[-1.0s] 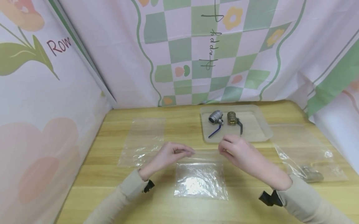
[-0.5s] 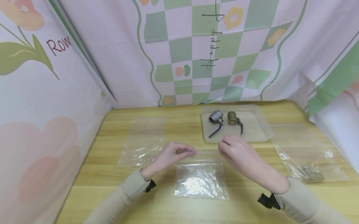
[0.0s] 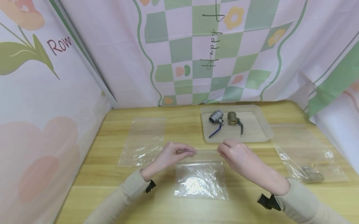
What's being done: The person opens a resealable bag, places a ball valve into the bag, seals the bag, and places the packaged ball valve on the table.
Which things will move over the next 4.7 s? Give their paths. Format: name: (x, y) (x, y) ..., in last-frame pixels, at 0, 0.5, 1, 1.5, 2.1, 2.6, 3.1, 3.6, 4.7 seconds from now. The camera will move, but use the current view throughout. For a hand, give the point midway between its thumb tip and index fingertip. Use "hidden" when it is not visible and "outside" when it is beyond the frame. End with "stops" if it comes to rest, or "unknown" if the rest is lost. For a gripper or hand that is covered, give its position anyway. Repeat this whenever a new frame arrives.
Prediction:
left hand: (202, 154) (202, 153) (202, 152) (203, 152) (202, 152) (202, 152) (202, 154) (201, 152) (211, 155)
right hand: (227, 152) (226, 152) (223, 153) (227, 151) (226, 151) (226, 152) (226, 154) (225, 154) (220, 156)

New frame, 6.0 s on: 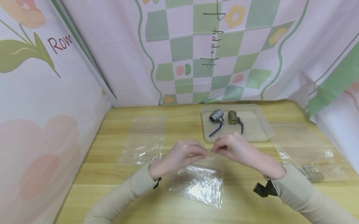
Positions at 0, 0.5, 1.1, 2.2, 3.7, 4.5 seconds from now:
clear resealable plastic bag: (199, 177) (199, 177) (200, 177) (202, 177) (205, 175) (205, 174)
left hand: (213, 157) (208, 156) (209, 157) (203, 155) (203, 160) (201, 160)
right hand: (220, 152) (220, 154) (221, 152) (223, 151) (225, 144) (226, 142)

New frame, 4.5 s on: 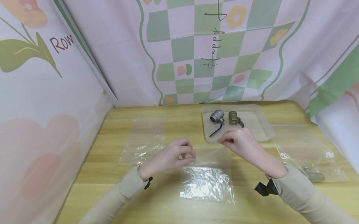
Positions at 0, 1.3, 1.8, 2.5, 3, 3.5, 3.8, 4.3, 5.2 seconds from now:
left hand: (202, 160) (202, 154) (200, 152) (204, 152) stops
right hand: (227, 142) (224, 146) (224, 147) (226, 148) (229, 137) (246, 118) (249, 116) (249, 119) (245, 124)

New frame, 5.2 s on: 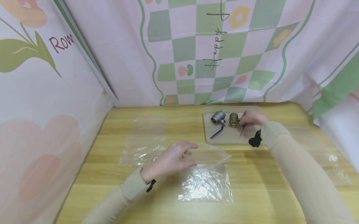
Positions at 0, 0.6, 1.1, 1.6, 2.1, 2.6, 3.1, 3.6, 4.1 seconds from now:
brass ball valve with gray handle: (236, 121) (233, 120) (235, 114) (224, 113) (216, 120) (211, 126) (208, 138) (205, 147) (203, 152)
right hand: (247, 126) (244, 124) (245, 117) (236, 113) (228, 120) (222, 126) (219, 136) (217, 142) (214, 145)

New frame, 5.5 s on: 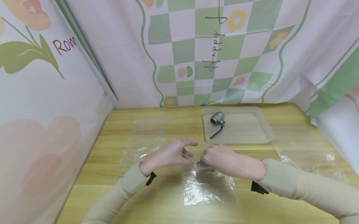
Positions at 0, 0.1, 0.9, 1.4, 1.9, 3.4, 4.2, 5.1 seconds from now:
clear resealable plastic bag: (208, 177) (208, 177) (206, 177) (207, 177) (207, 177) (205, 164) (205, 158) (205, 157)
brass ball valve with gray handle: (205, 167) (206, 168) (207, 169) (209, 169) (209, 168) (205, 181) (202, 177) (201, 172)
left hand: (203, 155) (203, 155) (205, 157) (207, 157) (203, 155) (189, 138) (185, 134) (191, 135)
right hand: (217, 161) (217, 163) (214, 160) (233, 162) (237, 153) (242, 136) (248, 136) (243, 135)

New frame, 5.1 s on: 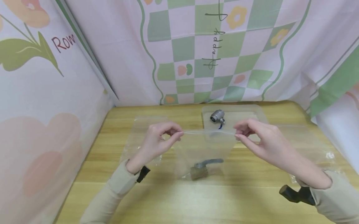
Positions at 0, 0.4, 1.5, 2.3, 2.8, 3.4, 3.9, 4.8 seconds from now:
left hand: (191, 133) (197, 136) (202, 140) (207, 140) (211, 141) (211, 141) (206, 140) (187, 137)
right hand: (243, 133) (241, 136) (235, 139) (227, 142) (221, 141) (216, 143) (220, 141) (241, 142)

